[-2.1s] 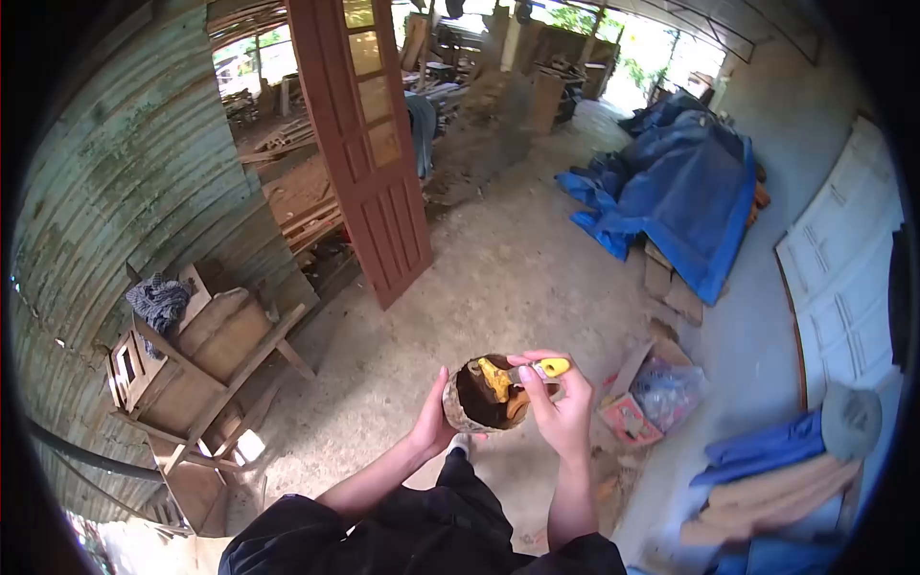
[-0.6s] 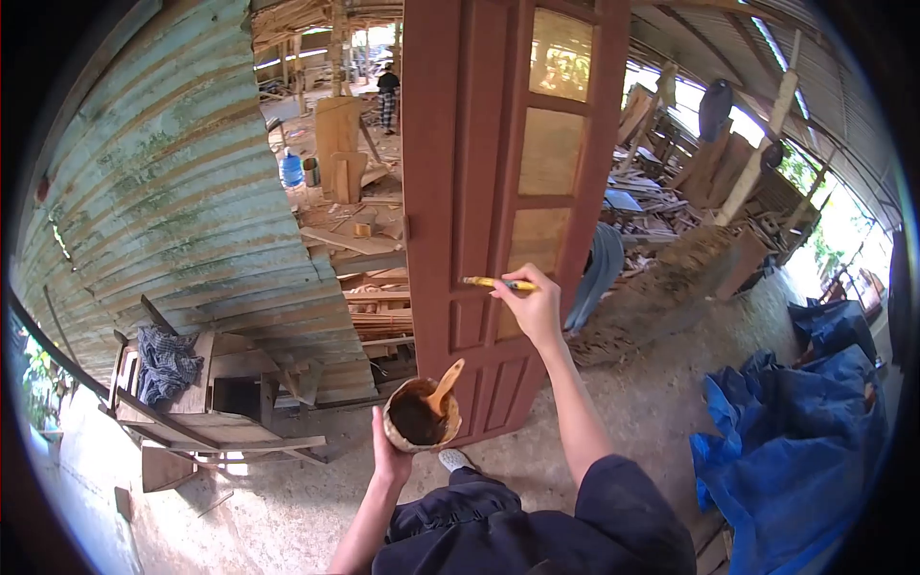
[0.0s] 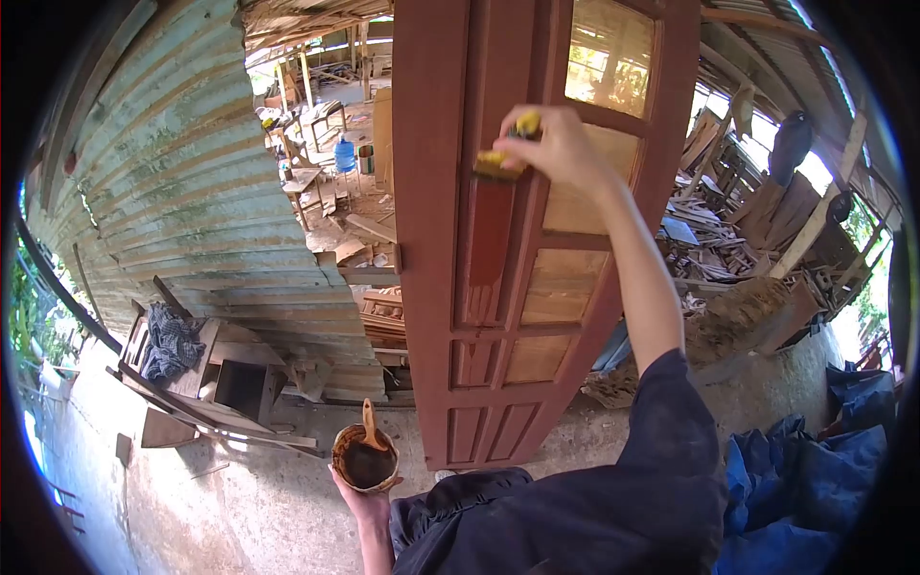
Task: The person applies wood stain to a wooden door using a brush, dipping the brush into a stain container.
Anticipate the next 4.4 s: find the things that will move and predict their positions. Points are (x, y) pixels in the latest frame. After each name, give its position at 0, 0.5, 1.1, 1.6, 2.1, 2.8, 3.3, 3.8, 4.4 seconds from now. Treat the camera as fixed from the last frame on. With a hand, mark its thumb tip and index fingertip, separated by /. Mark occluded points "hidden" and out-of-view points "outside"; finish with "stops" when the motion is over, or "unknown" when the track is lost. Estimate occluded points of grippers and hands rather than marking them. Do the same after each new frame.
yellow-handled paintbrush: (509, 149) (526, 94) (546, 31) (518, 250) (486, 361) (467, 218) (508, 35) (466, 79) (408, 152)
round stain container with wooden-handled brush: (365, 460) (380, 469) (384, 473) (363, 493) (330, 515) (332, 494) (353, 474) (353, 493) (325, 519)
left hand: (329, 468)/(352, 444) (344, 478)/(366, 453) (345, 479)/(370, 457) (328, 493)/(354, 474) (301, 512)/(323, 494) (294, 501)/(323, 478) (315, 486)/(336, 461) (319, 506)/(334, 481) (287, 527)/(310, 507)
right hand: (498, 145)/(505, 140) outside (535, 35)/(546, 36) (512, 270)/(517, 269) (479, 376)/(485, 374) (464, 222)/(467, 215) (509, 14)/(504, 12) outside (400, 171)/(404, 161)

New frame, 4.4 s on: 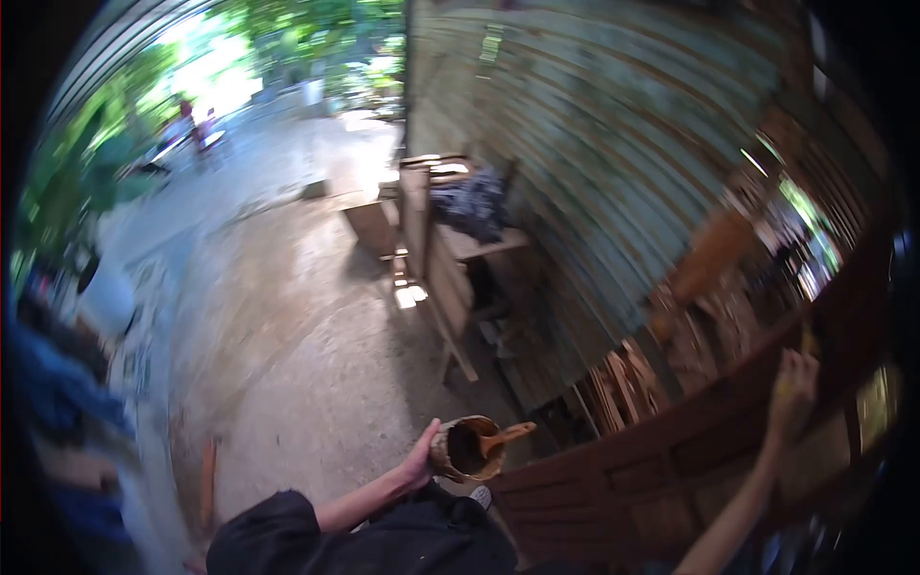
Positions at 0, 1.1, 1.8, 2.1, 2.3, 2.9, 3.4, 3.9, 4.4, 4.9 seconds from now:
yellow-handled paintbrush: (801, 352) (737, 409) (841, 311) (872, 261) (852, 290) (778, 379) (814, 370) (721, 428) (634, 456) (800, 347)
round stain container with wooden-handled brush: (466, 448) (478, 443) (499, 438) (494, 439) (484, 436) (461, 433) (455, 441) (442, 444) (440, 440) (436, 433)
left hand: (435, 420)/(464, 428) (454, 417)/(486, 429) (471, 416)/(502, 423) (465, 413)/(497, 421) (456, 409)/(488, 419) (437, 403)/(468, 417) (429, 410)/(462, 424) (418, 415)/(452, 429) (416, 409)/(448, 426) (412, 404)/(445, 419)
right hand: (789, 357)/(793, 352) (730, 411)/(735, 409) unknown

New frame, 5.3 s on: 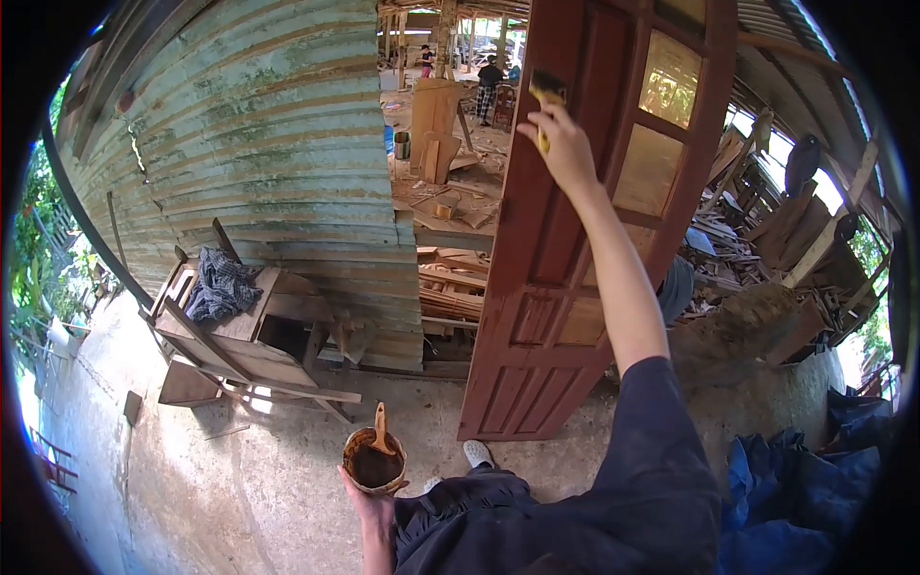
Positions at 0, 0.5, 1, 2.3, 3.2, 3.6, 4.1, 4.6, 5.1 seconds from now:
yellow-handled paintbrush: (546, 106) (521, 275) (487, 346) (553, 112) (629, 65) (656, 50) (643, 125) (605, 239) (570, 309)
round stain container with wooden-handled brush: (374, 461) (378, 465) (384, 471) (386, 457) (432, 391) (460, 394) (430, 424) (400, 479) (384, 490)
left hand: (337, 469)/(365, 447) (342, 469)/(369, 449) (349, 473)/(376, 453) (350, 464)/(375, 443) (401, 399)/(421, 377) (431, 396)/(448, 376) (400, 425)/(422, 405) (372, 478)/(392, 461) (352, 491)/(381, 471)
right hand: (521, 129)/(534, 119) (503, 296)/(512, 287) (488, 358)/(485, 355) (548, 112)/(546, 104) (631, 6)/(638, 6) (652, 50)/(658, 50) (633, 132)/(636, 133) (590, 251)/(595, 251) (562, 324)/(561, 320)

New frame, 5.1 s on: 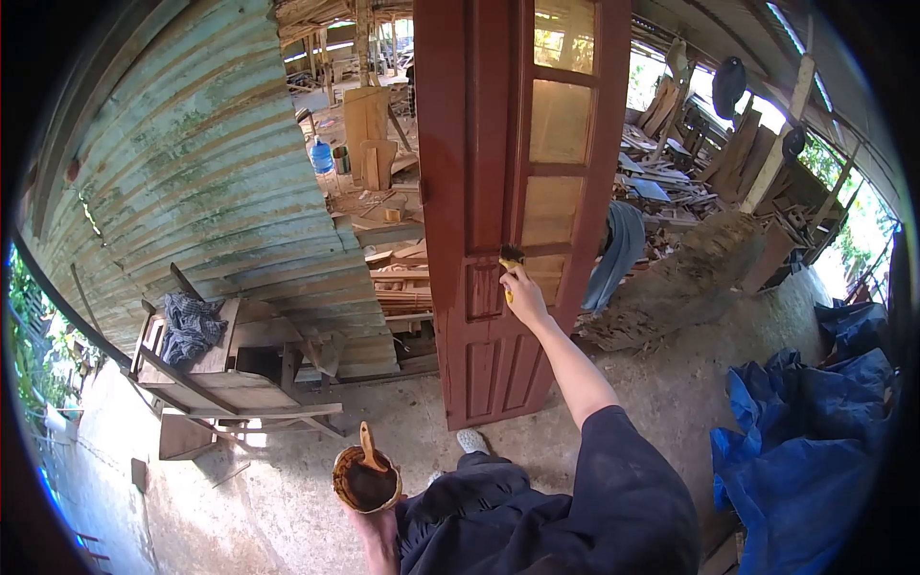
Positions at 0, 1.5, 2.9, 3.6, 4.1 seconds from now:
yellow-handled paintbrush: (510, 269) outside (439, 94) (475, 44) outside
round stain container with wooden-handled brush: (367, 480) (388, 370) (399, 359) (395, 362) (390, 362)
left hand: (335, 486)/(360, 462) (359, 382)/(375, 355) (365, 357)/(374, 346) (376, 367)/(385, 351) (381, 338)/(380, 337)
right hand: (506, 285)/(504, 282) outside (438, 99)/(446, 104) (475, 36)/(478, 45) outside

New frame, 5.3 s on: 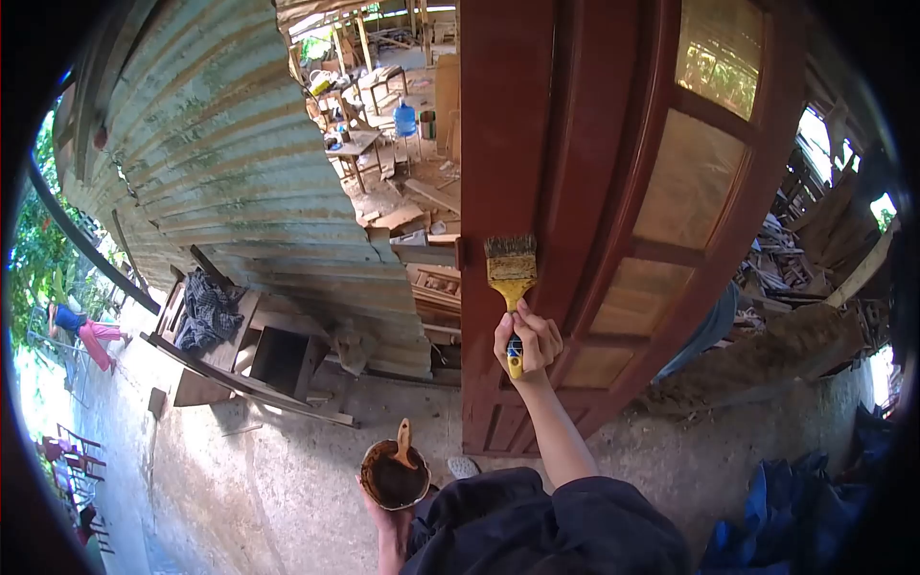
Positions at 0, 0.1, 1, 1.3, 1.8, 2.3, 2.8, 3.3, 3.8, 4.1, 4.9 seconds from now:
yellow-handled paintbrush: (512, 298) (511, 310) (506, 451) (488, 438) (477, 327) (479, 413) (542, 427) (576, 383) (679, 384) (661, 478) (570, 534)
round stain container with wooden-handled brush: (394, 476) (393, 477) (374, 567) (361, 574) outside outside outside (431, 573) (527, 537) (529, 514) (521, 511)
left hand: (357, 477)/(387, 453) (358, 475)/(390, 451) (348, 554)/(362, 535) (348, 569)/(356, 551) (322, 572)/(341, 555) (325, 573)/(358, 557) (347, 570)/(381, 559) (406, 572)/(427, 550) (501, 540)/(520, 508) (484, 530)/(511, 499) (481, 525)/(501, 496)
right hand: (509, 313)/(516, 321) (507, 325)/(514, 331) (499, 441)/(506, 444) (486, 429)/(490, 431) (483, 318)/(480, 307) (471, 418)/(471, 414) (534, 424)/(536, 420) (574, 391)/(576, 385) (680, 387)/(681, 380) (705, 469)/(688, 464) (566, 531)/(569, 528)

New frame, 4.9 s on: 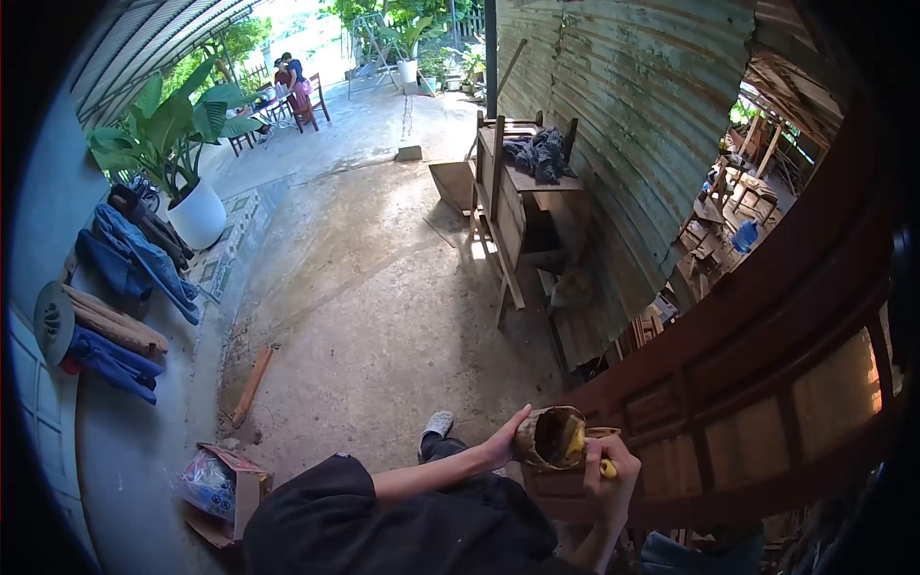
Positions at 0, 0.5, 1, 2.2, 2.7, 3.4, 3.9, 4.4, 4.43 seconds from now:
yellow-handled paintbrush: (586, 451) (647, 451) (680, 428) (783, 462) (767, 411) (757, 513) (759, 536) (678, 535) (691, 533)
round stain container with wooden-handled brush: (548, 438) (553, 438) (541, 430) (559, 452) (560, 449) (554, 445) (566, 454) stops
left hand: (528, 406)/(555, 418) (532, 406)/(557, 418) (524, 405)/(550, 417) (552, 428)/(572, 439) (554, 426)/(574, 440) (548, 422)/(566, 436) (562, 431)/(582, 443) stops
right hand: (593, 442)/(590, 449) (681, 463)/(668, 459) (674, 430)/(681, 434) (765, 466)/(776, 466) (740, 421)/(750, 418) (754, 512)/(754, 516) (755, 543)/(759, 537) (689, 535)/(689, 534) (703, 534)/(702, 533)

